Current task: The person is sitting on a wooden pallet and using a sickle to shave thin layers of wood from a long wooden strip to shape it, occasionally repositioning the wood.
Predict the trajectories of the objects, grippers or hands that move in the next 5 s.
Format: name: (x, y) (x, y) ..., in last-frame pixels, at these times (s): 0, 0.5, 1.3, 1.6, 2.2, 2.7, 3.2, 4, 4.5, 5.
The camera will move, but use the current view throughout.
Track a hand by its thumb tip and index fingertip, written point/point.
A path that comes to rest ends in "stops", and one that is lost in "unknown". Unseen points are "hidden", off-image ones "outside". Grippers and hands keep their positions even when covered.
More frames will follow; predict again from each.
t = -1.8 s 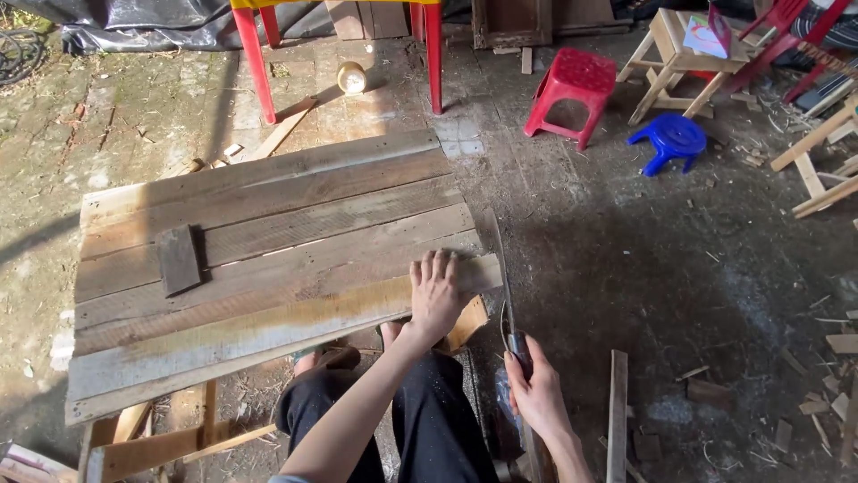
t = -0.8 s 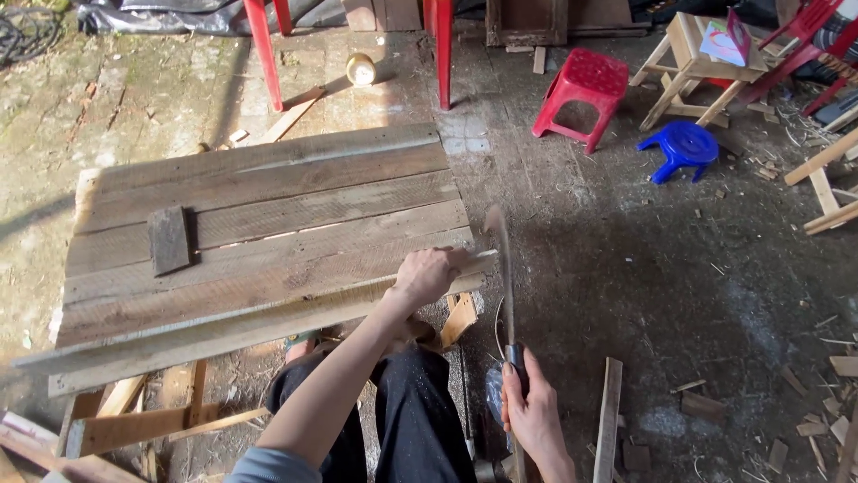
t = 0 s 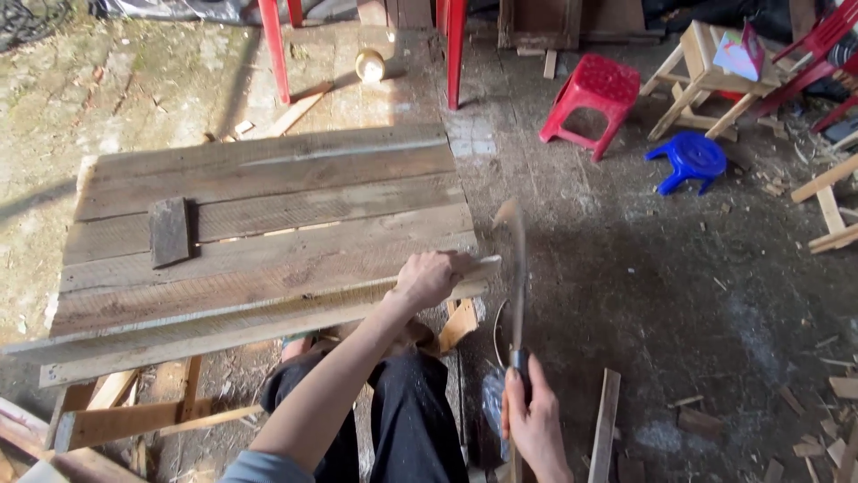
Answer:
curved black sickle: (517, 342) (508, 346) (515, 341) (519, 340) (510, 337) (503, 339) (499, 338) (503, 348) (507, 355) (475, 345)
long wooden strip: (261, 314) (262, 315) (260, 319) (260, 315) (256, 311) (255, 315) (254, 312) (259, 314) (264, 317) (287, 303)
left hand: (460, 271)/(468, 263) (461, 272)/(469, 263) (458, 272)/(464, 267) (457, 273)/(469, 261) (457, 267)/(463, 270) (458, 271)/(465, 267) (459, 273)/(469, 255) (457, 268)/(464, 271) (462, 269)/(457, 274) (161, 336)/(157, 312)
right hand: (511, 376)/(503, 367) (502, 373)/(503, 348) (503, 369)/(500, 352) (509, 369)/(506, 351) (503, 363)/(493, 364) (495, 360)/(487, 343) (490, 361)/(484, 350) (497, 377)/(501, 347) (499, 391)/(510, 360) (470, 391)/(486, 353)

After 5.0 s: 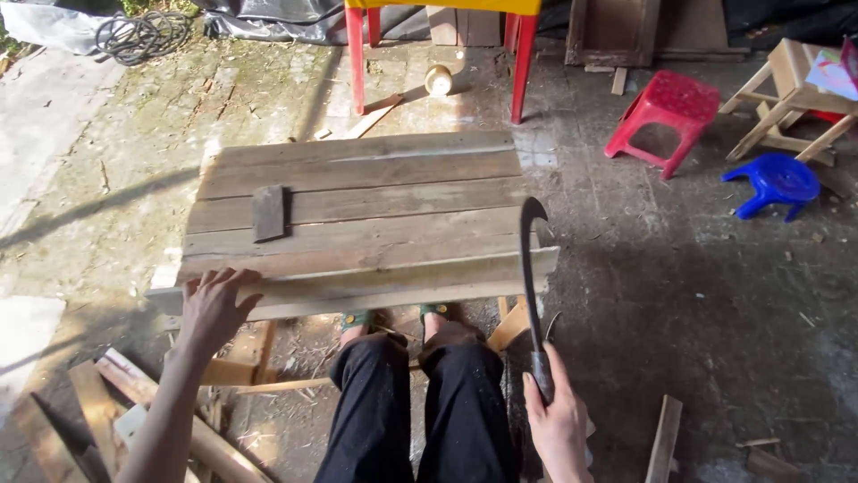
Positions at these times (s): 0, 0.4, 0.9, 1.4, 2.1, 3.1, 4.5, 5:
curved black sickle: (536, 335) (383, 337) (410, 338) (499, 327) (510, 305) (571, 295) (590, 294) (585, 302)
long wooden strip: (359, 284) (403, 284) (438, 276) (430, 283) (431, 280) (429, 282) (434, 283) (439, 279)
left hand: (261, 296)/(260, 275) (316, 297)/(315, 289) (355, 295)/(348, 284) (352, 294)/(349, 287) stops
right hand: (529, 377)/(546, 345) (406, 396)/(394, 356) (441, 396)/(425, 358) (508, 378)/(504, 338) (534, 366)/(530, 325) (583, 353)/(583, 311) (599, 347)/(602, 305) (584, 345)/(590, 307)

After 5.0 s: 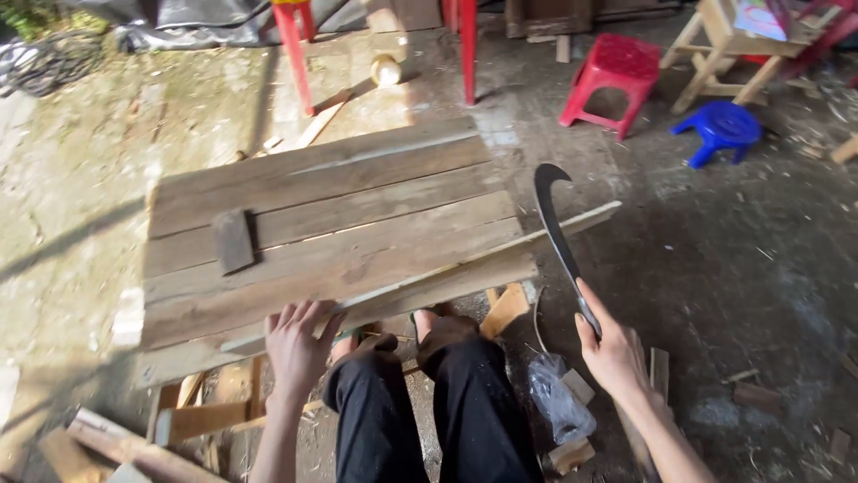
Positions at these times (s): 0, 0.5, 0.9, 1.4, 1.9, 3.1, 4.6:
curved black sickle: (575, 278) (467, 308) (433, 332) (354, 364) (354, 374) (398, 350) (285, 393)
left hand: (342, 313)/(337, 308) (287, 328)/(277, 317) (285, 325)/(281, 319) (284, 326)/(278, 318) (282, 329)/(274, 319) (283, 326)/(272, 313) (267, 341)/(259, 325)
right hand: (581, 320)/(581, 281) (479, 365)/(473, 320) (451, 386)/(438, 340) (393, 421)/(371, 379) (389, 435)/(365, 389) (424, 415)/(412, 364) (320, 447)/(294, 399)

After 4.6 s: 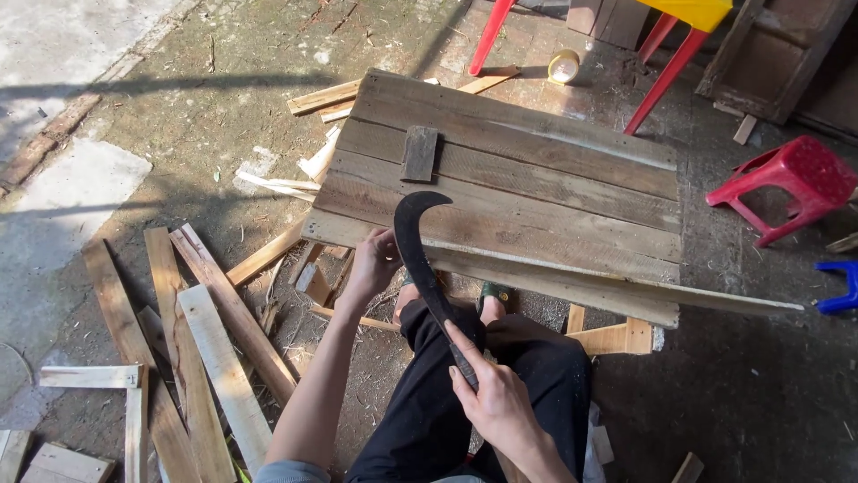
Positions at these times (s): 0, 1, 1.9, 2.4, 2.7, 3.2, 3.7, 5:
curved black sickle: (441, 311) (571, 335) (569, 347) (762, 386) (703, 381) (820, 440) (480, 344) (687, 320)
long wooden strip: (576, 279) (575, 276) (577, 280) (569, 276) (569, 277) (575, 272) (585, 270) (559, 257)
left hand: (409, 258)/(411, 242) (410, 257)/(399, 257) (408, 258)/(401, 250) (409, 259)/(402, 256) (408, 259)/(403, 255) (416, 249)/(412, 261) (413, 255)/(406, 270) (380, 231)/(394, 247)
right hand: (451, 371)/(447, 320) (568, 395)/(579, 349) (569, 414)/(579, 367) (738, 411)/(763, 375) (691, 418)/(708, 375) (795, 454)/(831, 432) (501, 418)/(506, 371) (683, 370)/(695, 335)

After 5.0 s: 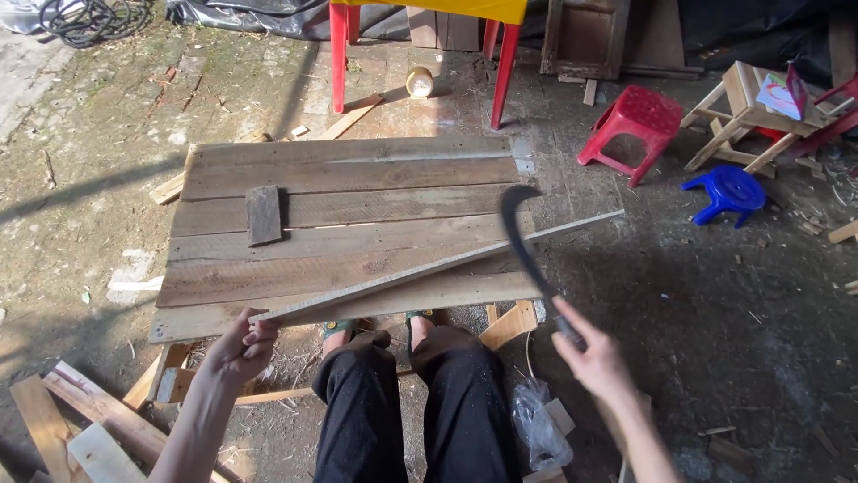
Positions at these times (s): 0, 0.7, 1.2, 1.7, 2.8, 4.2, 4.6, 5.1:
curved black sickle: (547, 291) (619, 280) (635, 284) (374, 342) (341, 352) (419, 342) (439, 341) (409, 345)
long wooden strip: (440, 267) (435, 270) (433, 266) (452, 266) (458, 267) (419, 268) (409, 273) (397, 272)
left hand: (252, 305)/(272, 315) (264, 314)/(263, 319) (248, 305)/(276, 313) (262, 303)/(265, 316) (278, 308)/(262, 327) (227, 259)/(240, 301) (203, 269)/(223, 306) (185, 268)/(207, 307)
right hand: (557, 338)/(558, 301) (618, 310)/(619, 277) (632, 310)/(640, 273) (403, 398)/(392, 353) (378, 407)/(368, 363) (434, 408)/(435, 360) (450, 398)/(448, 356) (433, 411)/(429, 364)

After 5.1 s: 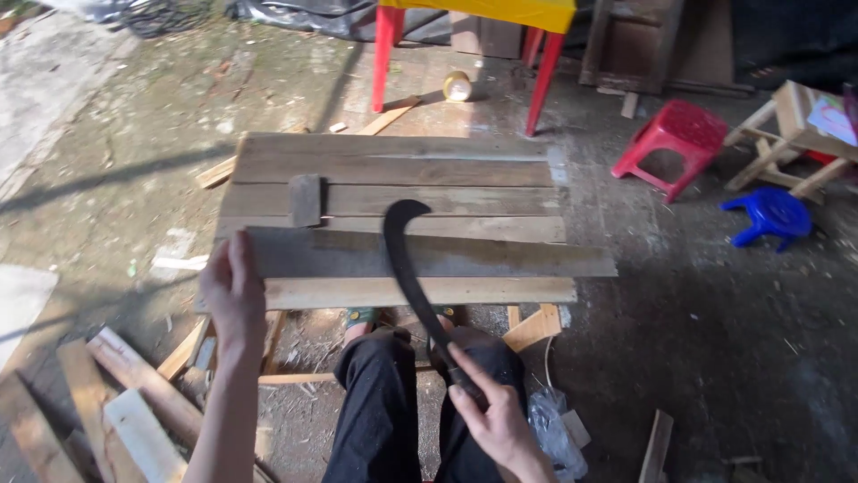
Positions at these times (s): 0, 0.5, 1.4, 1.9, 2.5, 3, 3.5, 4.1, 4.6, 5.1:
curved black sickle: (434, 329) (474, 324) (610, 333) (591, 340) (635, 335) (448, 351) (443, 352) (542, 356) (357, 360) (567, 354)
long wooden strip: (429, 256) (420, 261) (451, 278) (453, 280) (450, 278) (454, 279) (455, 280) (445, 279) (449, 282) (436, 283)
left hand: (239, 235)/(254, 273) (237, 241)/(267, 264) (346, 269)/(304, 245) (355, 274)/(317, 253) (356, 274)/(318, 254) (349, 273)/(318, 254) (340, 273)/(311, 253) (288, 285)/(263, 260) (279, 293)/(269, 270) (279, 296)/(268, 268)
right hand: (453, 394)/(453, 349) (491, 384)/(491, 344) (600, 351)/(614, 321) (595, 370)/(596, 336) (626, 347)/(637, 316) (470, 400)/(467, 360) (458, 404)/(457, 363) (537, 386)/(547, 351) (376, 398)/(367, 357) (561, 378)/(571, 343)

